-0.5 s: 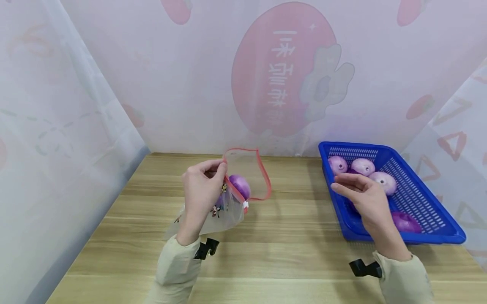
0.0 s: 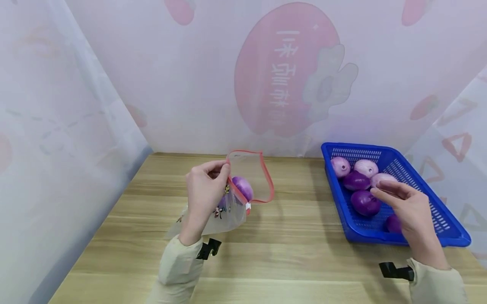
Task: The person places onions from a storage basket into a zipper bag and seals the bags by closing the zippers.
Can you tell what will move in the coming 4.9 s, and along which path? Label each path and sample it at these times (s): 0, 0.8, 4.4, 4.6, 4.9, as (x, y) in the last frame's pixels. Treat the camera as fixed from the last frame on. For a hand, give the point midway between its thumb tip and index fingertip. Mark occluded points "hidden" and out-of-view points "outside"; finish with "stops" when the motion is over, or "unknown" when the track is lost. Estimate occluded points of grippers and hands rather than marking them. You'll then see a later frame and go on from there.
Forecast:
purple onion with pale end: (397, 224) (397, 224) (394, 221) (396, 218) (398, 211)

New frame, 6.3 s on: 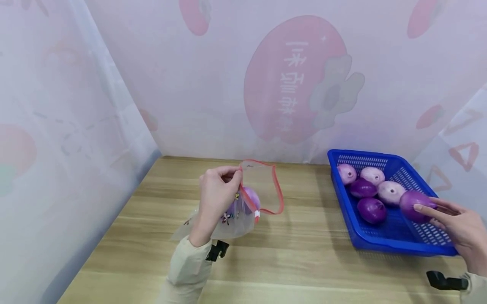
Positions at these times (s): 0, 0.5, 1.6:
purple onion with pale end: (416, 207) (421, 204) (369, 189)
right hand: (415, 203) (422, 202) (368, 189)

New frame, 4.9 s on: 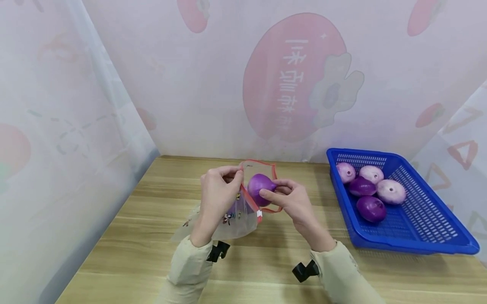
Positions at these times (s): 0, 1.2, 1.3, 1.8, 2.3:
purple onion with pale end: (261, 190) (249, 186) (244, 185) stops
right hand: (260, 186) (258, 185) (258, 184) (266, 180) (303, 172)

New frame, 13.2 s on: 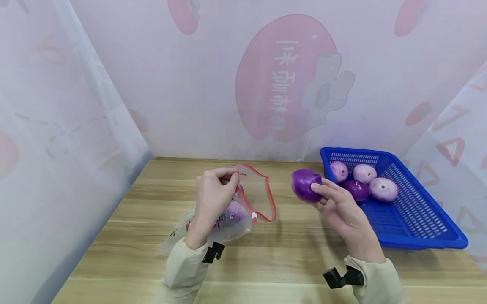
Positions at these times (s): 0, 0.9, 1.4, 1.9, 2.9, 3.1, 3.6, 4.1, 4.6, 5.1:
dark purple onion: (307, 186) (288, 192) (278, 193) (268, 195) (260, 198) (259, 199) (253, 198) (249, 201) (241, 206) (235, 206)
right hand: (305, 181) (290, 189) (278, 190) (270, 192) (260, 193) (258, 193) (252, 192) (246, 194) (241, 197) (235, 198)

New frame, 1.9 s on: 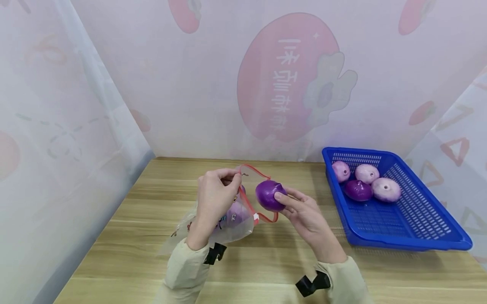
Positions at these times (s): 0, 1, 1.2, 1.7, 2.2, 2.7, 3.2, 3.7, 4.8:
dark purple onion: (270, 196) (262, 199) (261, 199) (255, 198) (251, 202) (243, 206) (237, 207) (230, 206) (230, 206)
left hand: (234, 175) (236, 175) (236, 175) (237, 175) (239, 176) (239, 176) (238, 176) (235, 173) (226, 168)
right hand: (272, 192) (261, 193) (260, 193) (254, 193) (247, 194) (243, 197) (237, 198) (239, 200) (318, 170)

